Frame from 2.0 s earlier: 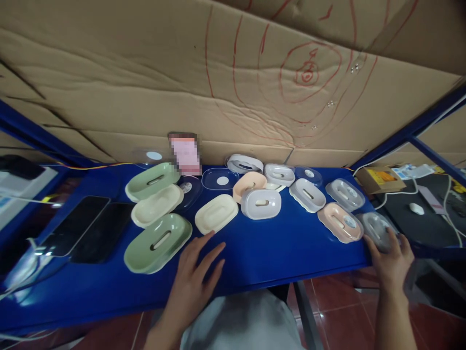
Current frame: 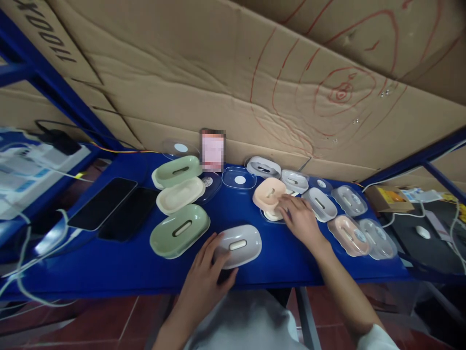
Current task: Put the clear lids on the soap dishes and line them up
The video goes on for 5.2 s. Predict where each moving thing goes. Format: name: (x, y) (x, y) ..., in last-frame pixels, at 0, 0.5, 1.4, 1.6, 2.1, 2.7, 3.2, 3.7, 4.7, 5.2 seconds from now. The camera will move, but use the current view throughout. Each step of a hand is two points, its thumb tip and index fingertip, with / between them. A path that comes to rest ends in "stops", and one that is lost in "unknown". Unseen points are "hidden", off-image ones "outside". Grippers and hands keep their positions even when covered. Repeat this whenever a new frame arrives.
gray slotted soap dish: (237, 246) (240, 240) (247, 243) (245, 245) (244, 246) (245, 251) (249, 257) (314, 224) (319, 227) (319, 227)
clear lid with sticker: (277, 216) (278, 217) (256, 231) (246, 241) (245, 243) (246, 248) (249, 254) (314, 222) (320, 225) (320, 225)
green slotted soap dish: (180, 230) (180, 230) (180, 230) (180, 230) (180, 230) (180, 230) (180, 230) (185, 228) (245, 238) (237, 245)
left hand: (230, 265)/(233, 255) (234, 256)/(234, 246) (240, 260)/(232, 226) (240, 262)/(232, 227) (238, 261)/(233, 228) (238, 267)/(236, 230) (242, 273)/(241, 235) (181, 254)/(182, 236) (233, 263)/(232, 232) (227, 236)/(235, 218)
right hand: (281, 210)/(278, 200) (285, 225)/(283, 218) (265, 223)/(260, 213) (254, 243)/(244, 228) (238, 264)/(233, 235) (239, 273)/(235, 240) (247, 279)/(241, 251) (308, 241)/(308, 222) (254, 258)/(245, 247) (245, 266)/(237, 253)

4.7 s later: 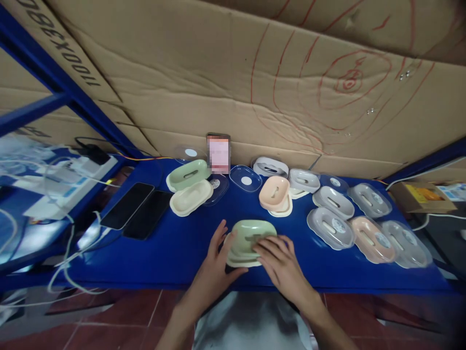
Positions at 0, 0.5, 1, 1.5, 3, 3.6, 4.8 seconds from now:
green slotted soap dish: (252, 239) (244, 245) (248, 245) (244, 246) (238, 239) (251, 198) (251, 199)
clear lid with sticker: (245, 178) (245, 178) (242, 200) (245, 242) (238, 236) (251, 195) (251, 196)
cream soap dish base: (191, 197) (191, 197) (191, 197) (191, 197) (191, 197) (194, 206) (264, 237)
left hand: (241, 264)/(238, 232) (233, 237)/(240, 219) (239, 217)/(239, 216) (235, 265)/(235, 241) (227, 254)/(226, 237) (197, 224)/(199, 216) (190, 192)/(193, 184)
right hand: (261, 259)/(251, 248) (251, 267)/(244, 253) (262, 261)/(271, 240) (257, 263)/(246, 248) (260, 256)/(236, 252) (235, 226)/(225, 204) (261, 257)/(252, 240)

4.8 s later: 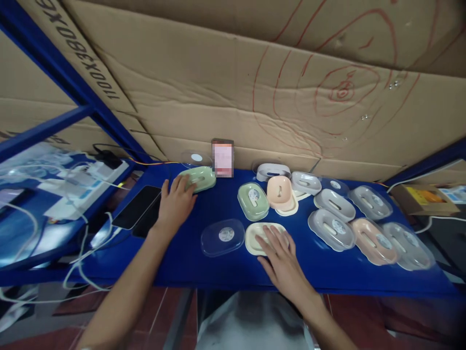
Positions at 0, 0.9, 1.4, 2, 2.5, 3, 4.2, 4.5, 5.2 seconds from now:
green slotted soap dish: (197, 180) (274, 249) (256, 244) (236, 245) (234, 244) (238, 246) (225, 228) (222, 225) (201, 207)
clear lid with sticker: (223, 236) (228, 235) (256, 242) (237, 243) (235, 242) (239, 244) (227, 225) (223, 222) (203, 204)
cream soap dish base: hidden (193, 181) (193, 181) (193, 181) (193, 181) (193, 181) (249, 246) (275, 243) (271, 239)
left hand: (196, 194)/(199, 186) (236, 251)/(240, 233) (255, 261)/(260, 236) (235, 264)/(235, 234) (233, 265)/(232, 232) (237, 266)/(238, 235) (252, 267)/(258, 252) (228, 238)/(234, 228) (180, 152)/(173, 152)
right hand: (264, 258)/(254, 240) (284, 268)/(275, 253) (266, 263)/(258, 244) (259, 263)/(235, 253) (255, 260)/(236, 257) (256, 263)/(245, 249) (259, 275)/(255, 256) (287, 264)/(281, 252) (279, 259)/(271, 249)

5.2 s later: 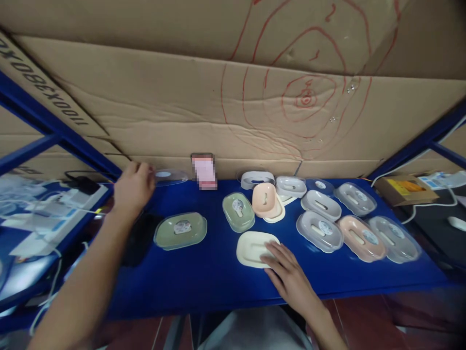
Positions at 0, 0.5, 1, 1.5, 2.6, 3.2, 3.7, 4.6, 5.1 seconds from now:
cream soap dish base: (258, 249) (259, 250) (259, 250) (245, 263) hidden hidden hidden hidden hidden
clear lid with sticker: (167, 176) (207, 259) (204, 250) (206, 249) (216, 248) (243, 255) (200, 251) (193, 247) (193, 247)
peach slotted soap dish: (264, 199) (264, 199) (268, 208) (257, 248) (248, 254) (244, 258) (201, 254) (195, 250) (195, 250)
cream soap dish base: (276, 214) (276, 214) (276, 214) (276, 214) (276, 214) (276, 214) (262, 209) (223, 274) (242, 264)
gray slotted soap dish: (258, 179) (258, 179) (258, 179) (258, 179) (258, 179) (258, 179) (258, 179) (256, 195) (266, 232)
left hand: (157, 171)/(151, 171) (190, 274)/(192, 266) (213, 281)/(216, 270) (237, 275)/(238, 263) (213, 270)/(216, 256) (235, 278)/(236, 260) (198, 274)/(192, 260) (230, 291)/(239, 278) (240, 280)/(245, 254)
right hand: (269, 270)/(259, 260) (273, 251)/(264, 240) (276, 233)/(267, 221) (271, 276)/(256, 259) (260, 271)/(262, 240) (260, 274)/(247, 255) (268, 234)/(264, 216) (265, 204)/(260, 194) (277, 253)/(265, 242)

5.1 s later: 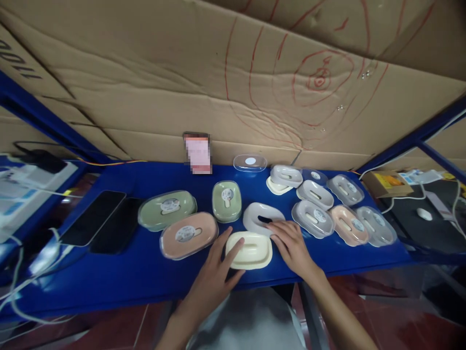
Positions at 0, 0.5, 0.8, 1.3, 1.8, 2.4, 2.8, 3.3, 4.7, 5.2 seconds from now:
gray slotted soap dish: (264, 219) (249, 244) (249, 243) (248, 245) (246, 245) (248, 247) (248, 246) (249, 249) (191, 209) (188, 196)
clear lid with sticker: (287, 174) (287, 174) (287, 174) (286, 173) (276, 191) (261, 218) (248, 242) (250, 246) (192, 205) (189, 193)
gray slotted soap dish: (287, 176) (287, 176) (287, 176) (286, 175) (285, 177) (276, 197) (278, 195) (278, 195) (279, 195) (265, 213)
cream soap dish base: (278, 187) (278, 187) (278, 187) (278, 187) (270, 193) (263, 203) (263, 203) (263, 203) (263, 202) (249, 222)
left hand: (237, 264)/(243, 240) (237, 266)/(247, 251) (239, 265)/(249, 250) (240, 266)/(247, 250) (238, 265)/(246, 250) (237, 265)/(241, 247) (238, 265)/(236, 237) (238, 268)/(240, 239) (202, 237)/(193, 215) (212, 236)/(211, 218)
right hand: (274, 239)/(263, 229) (258, 266)/(244, 258) (258, 269)/(245, 259) (286, 178)/(283, 166) (276, 193)/(271, 187) (282, 203)/(275, 194) (265, 262)/(249, 261) (252, 269)/(243, 250) (276, 214)/(272, 197) (266, 230)/(257, 218)

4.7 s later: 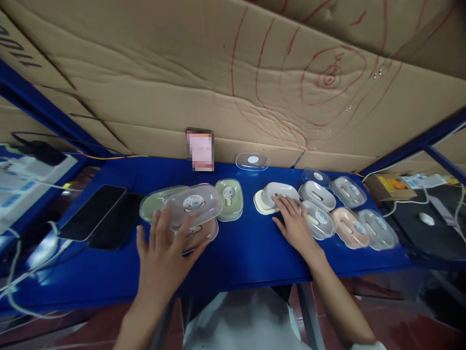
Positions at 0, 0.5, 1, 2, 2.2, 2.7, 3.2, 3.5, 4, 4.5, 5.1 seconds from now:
gray slotted soap dish: (319, 220) (319, 220) (319, 220) (319, 220) (319, 220) (319, 220) (319, 220) (319, 220) (272, 205) (260, 200) (260, 200)
clear lid with sticker: (320, 218) (320, 218) (320, 218) (320, 218) (320, 218) (320, 218) (320, 218) (320, 218) (272, 203) (261, 199) (261, 199)
gray slotted soap dish: (192, 207) (189, 194) stops
clear lid with sticker: (193, 203) (190, 191) stops
gray slotted soap dish: (281, 195) (267, 214) (255, 230) (246, 245) (252, 248) (252, 243) (256, 234) (276, 180) stops
cream soap dish base: (264, 202) (250, 222) (245, 249) hidden hidden hidden hidden hidden hidden hidden hidden
clear lid with sticker: (253, 160) (253, 160) (253, 160) (259, 198) (266, 209) (253, 239) (257, 231) (277, 178) stops
gray slotted soap dish: (318, 195) (318, 195) (318, 195) (318, 195) (318, 195) (318, 195) (318, 195) (318, 195) (318, 195) (297, 216) (275, 239)
left hand: (202, 236)/(193, 214) (213, 235)/(212, 217) (235, 260)/(249, 250) (241, 263)/(243, 257) (241, 266)/(245, 260) (243, 267)/(247, 244) (242, 261)/(251, 242) (245, 264)/(256, 247) (262, 270)/(275, 258) (263, 271)/(276, 260) (247, 271)/(257, 259)
right hand: (277, 215)/(274, 198) (267, 231)/(258, 218) (254, 253)/(245, 242) (270, 199)/(261, 194) (268, 228)/(263, 213) (261, 265)/(251, 249) (263, 257)/(253, 244) (287, 211)/(284, 191) (278, 213)/(273, 197) (295, 228)/(290, 217) (276, 260)/(267, 248)

